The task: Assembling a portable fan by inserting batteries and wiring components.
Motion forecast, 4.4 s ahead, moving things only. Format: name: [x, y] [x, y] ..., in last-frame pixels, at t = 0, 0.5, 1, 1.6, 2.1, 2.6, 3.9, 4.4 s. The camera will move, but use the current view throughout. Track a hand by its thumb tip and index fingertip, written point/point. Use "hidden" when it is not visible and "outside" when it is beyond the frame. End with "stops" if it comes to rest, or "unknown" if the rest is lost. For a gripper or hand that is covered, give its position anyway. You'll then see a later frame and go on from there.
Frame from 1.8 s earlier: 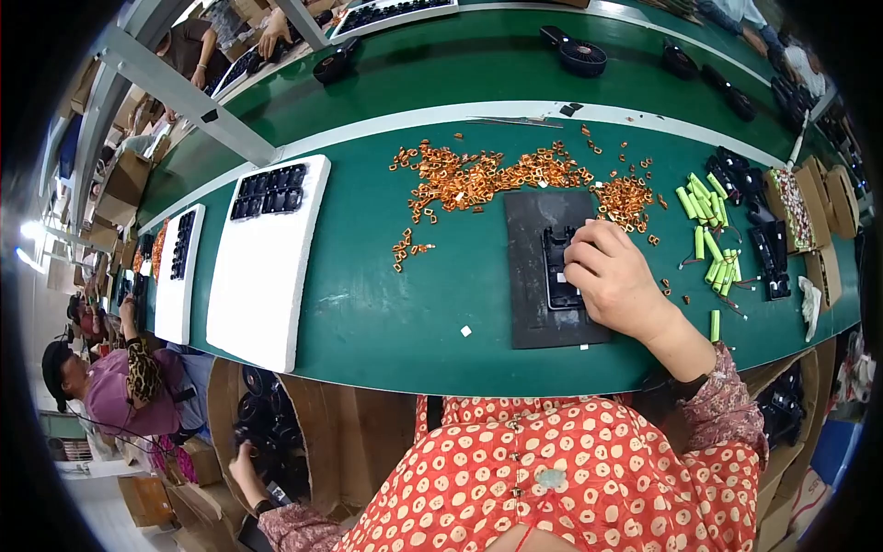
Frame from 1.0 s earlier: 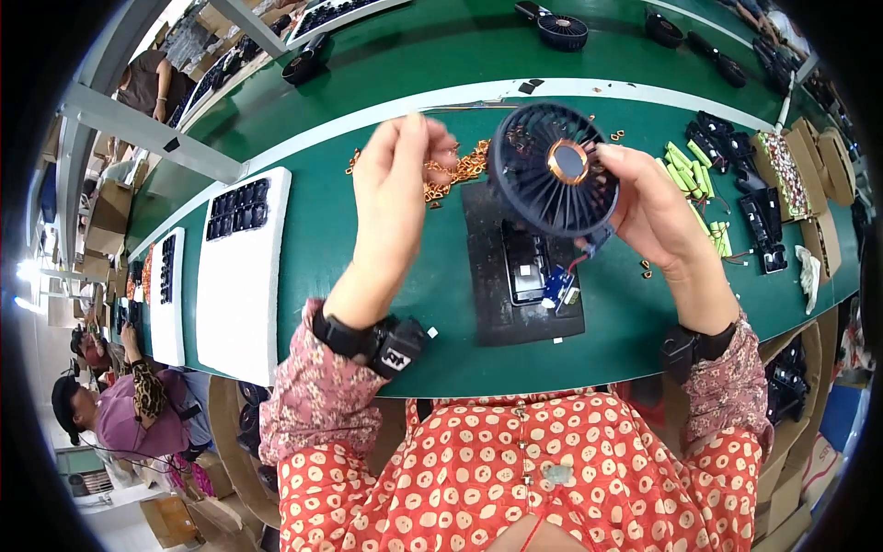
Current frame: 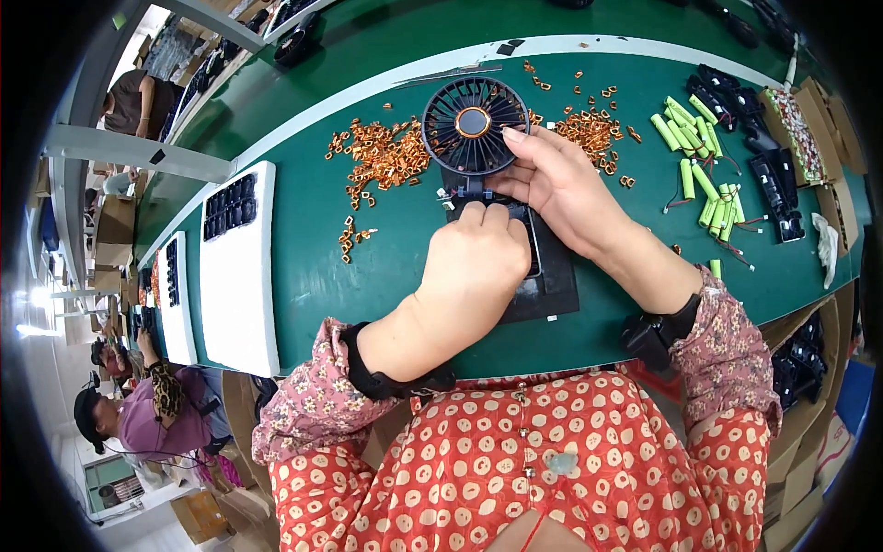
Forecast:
round navy fan head with wired circuit board: [475, 126] [481, 117] [495, 106] [503, 147] [490, 150] [490, 148] [502, 148] [502, 148]
lime green battery with wire lead: [705, 182] [705, 182] [705, 182] [705, 182] [705, 182] [705, 182] [565, 255] hidden
left hand: [510, 250]/[506, 247] [377, 438]/[408, 438] [487, 178]/[477, 143] [490, 222]/[458, 156] [516, 249]/[521, 220] [513, 247]/[524, 222] [505, 214]/[501, 180] [506, 211]/[506, 180]
right hand: [518, 128]/[493, 133] [543, 114]/[500, 117] [546, 106]/[512, 105] [541, 146]/[530, 121] [525, 161]/[517, 144] [541, 163]/[545, 151] [535, 204]/[537, 220] [525, 210]/[524, 199]

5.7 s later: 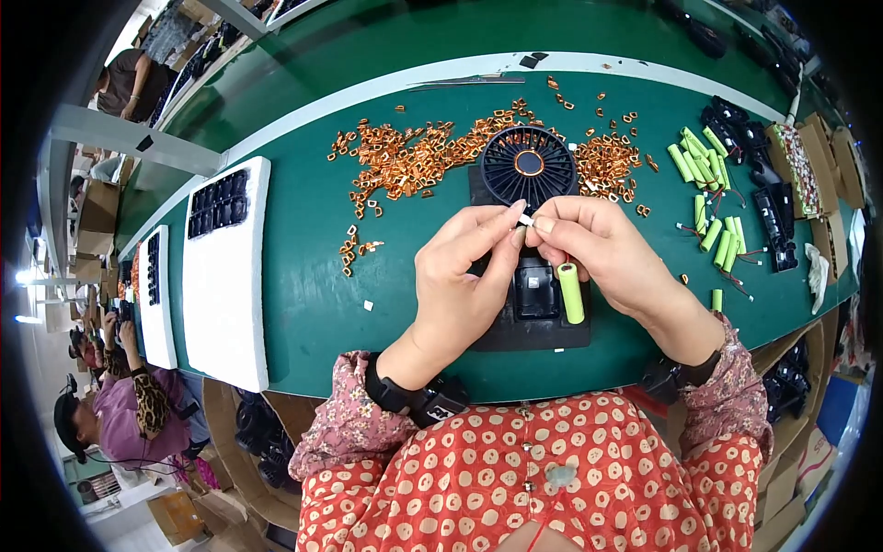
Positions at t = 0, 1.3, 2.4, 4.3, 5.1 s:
left hand: [521, 232]/[532, 201] [545, 253]/[565, 191] [519, 266]/[511, 238] [506, 250]/[523, 237] [505, 243]/[515, 203]
right hand: [543, 218]/[538, 244] [568, 244]/[572, 233] [558, 236]/[571, 237] stops

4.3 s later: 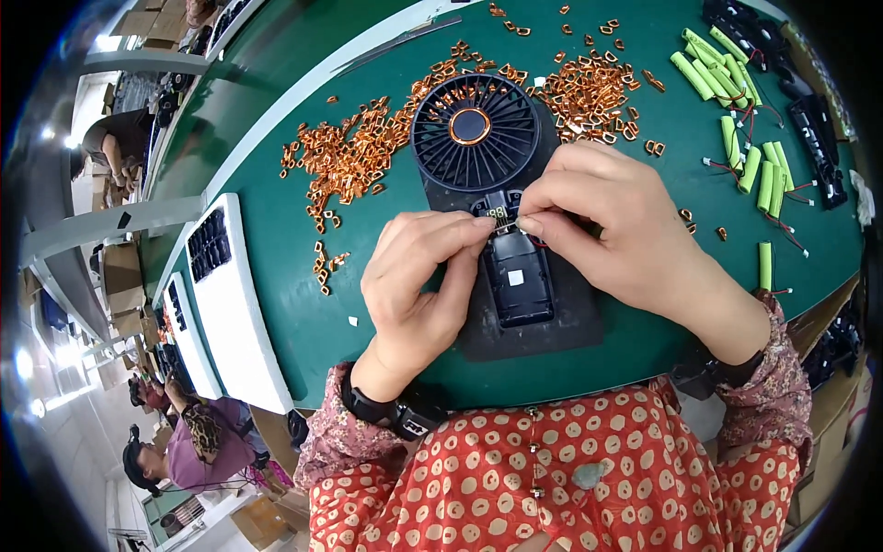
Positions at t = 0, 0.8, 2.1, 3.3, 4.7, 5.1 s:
left hand: [479, 237]/[488, 221] [474, 229]/[467, 180] [501, 275]/[520, 226] [484, 256]/[492, 212] [478, 267]/[503, 221] [464, 258]/[484, 231]
right hand: [544, 216]/[555, 213] [541, 212]/[554, 205] [600, 186]/[582, 175] [552, 231]/[552, 219] [629, 218]/[618, 196] [619, 254]/[613, 229]

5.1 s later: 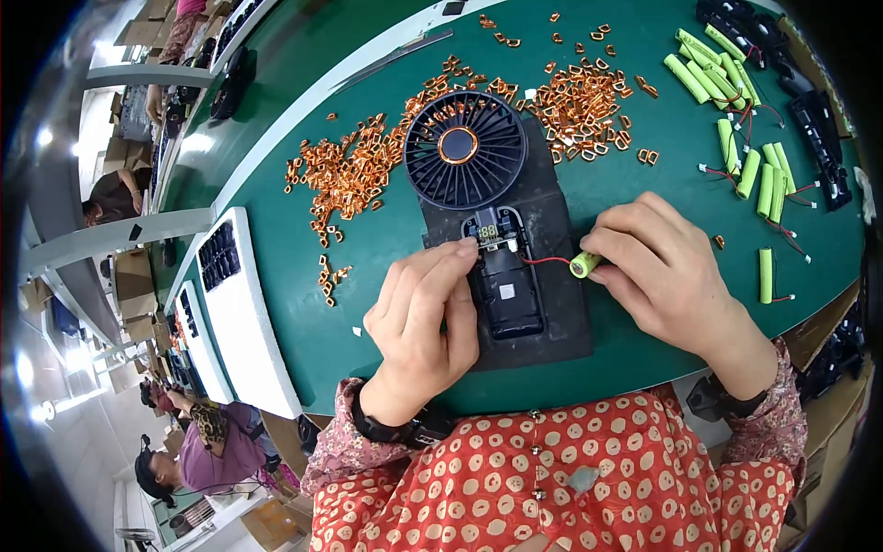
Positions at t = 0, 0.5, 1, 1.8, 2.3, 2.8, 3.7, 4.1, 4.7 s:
lime green battery with wire lead: [589, 259] [593, 283] [517, 307] [504, 292] [515, 287] [520, 279] [511, 292] [509, 305] [506, 302]
left hand: [460, 272]/[476, 247] [479, 280]/[501, 246] [486, 277]/[492, 245] [495, 313]/[497, 278] [507, 301]/[491, 283] [502, 312]/[495, 283] [499, 289]/[500, 282] [505, 278]/[496, 275] [491, 297]/[484, 248]
right hand: [612, 266]/[604, 243] [607, 288]/[598, 249] [550, 319]/[535, 249] [519, 317]/[527, 240] [526, 315]/[532, 238] [529, 306]/[543, 224] [524, 316]/[526, 246] [539, 323]/[523, 256] [538, 319]/[511, 261]

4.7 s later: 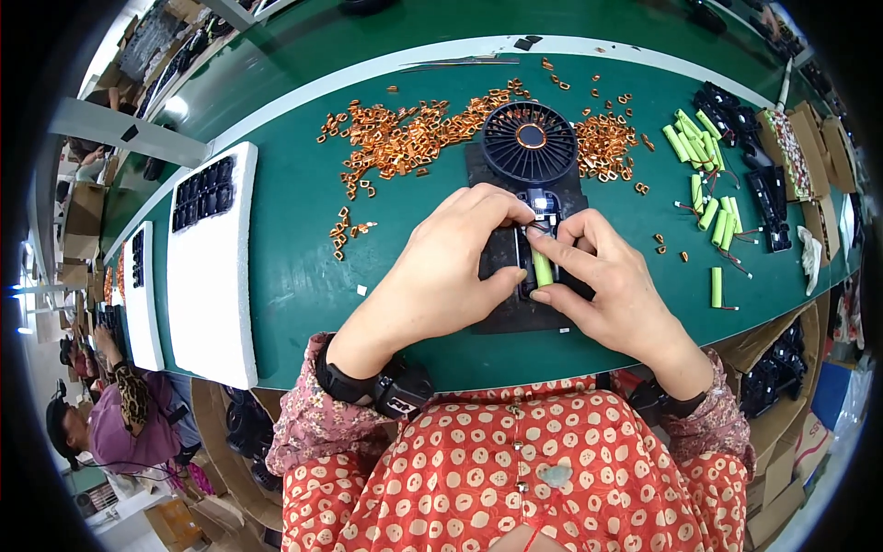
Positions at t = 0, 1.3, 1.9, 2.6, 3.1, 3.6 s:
small copper-colored oval trim ring: hidden hidden [479, 223] [507, 217] [513, 210] [514, 212]
small copper-colored oval trim ring: hidden hidden hidden [588, 215] [556, 210] [562, 213]
left hand: [516, 267]/[528, 219] [419, 183]/[413, 177] [480, 228]/[478, 222] [509, 216]/[505, 210] [508, 215]/[505, 202] [511, 214]/[508, 201]
right hand: [549, 294]/[539, 239] [686, 238]/[689, 237] [661, 235]/[671, 233] [599, 218]/[607, 218] [568, 213]/[576, 211] [576, 211]/[582, 212]

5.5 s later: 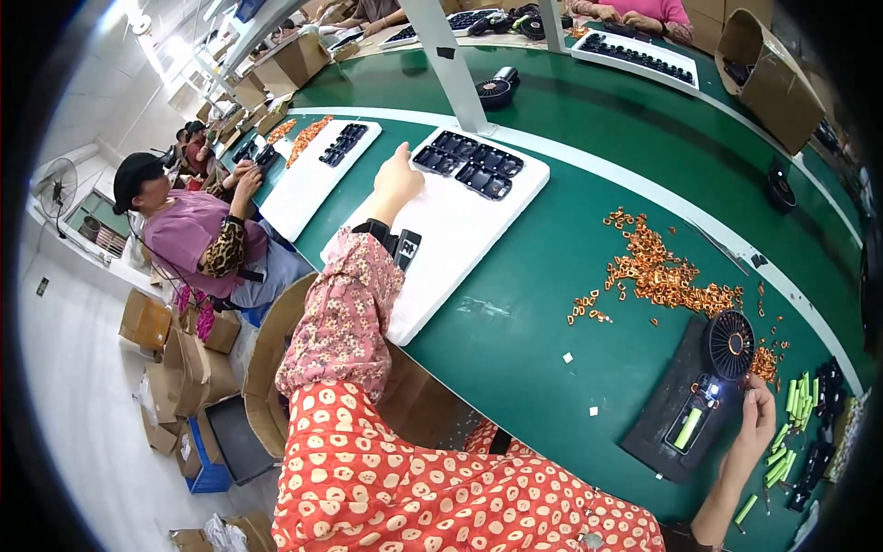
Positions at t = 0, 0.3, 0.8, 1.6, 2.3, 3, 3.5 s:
navy fan handle front cover: [433, 160] [434, 160] [441, 166] [722, 351] [680, 393] stops
left hand: [415, 173]/[408, 144] [416, 172]/[410, 147] [427, 180]/[420, 133] [692, 398]/[743, 290] [684, 420]/[695, 389] [686, 434]/[706, 404] [689, 404]/[694, 364]
right hand: [760, 393]/[754, 395] [759, 393]/[754, 396] [762, 399]/[758, 396] [766, 395]/[777, 332] [801, 382]/[792, 343] [737, 392]/[734, 382] [698, 402]/[711, 374]

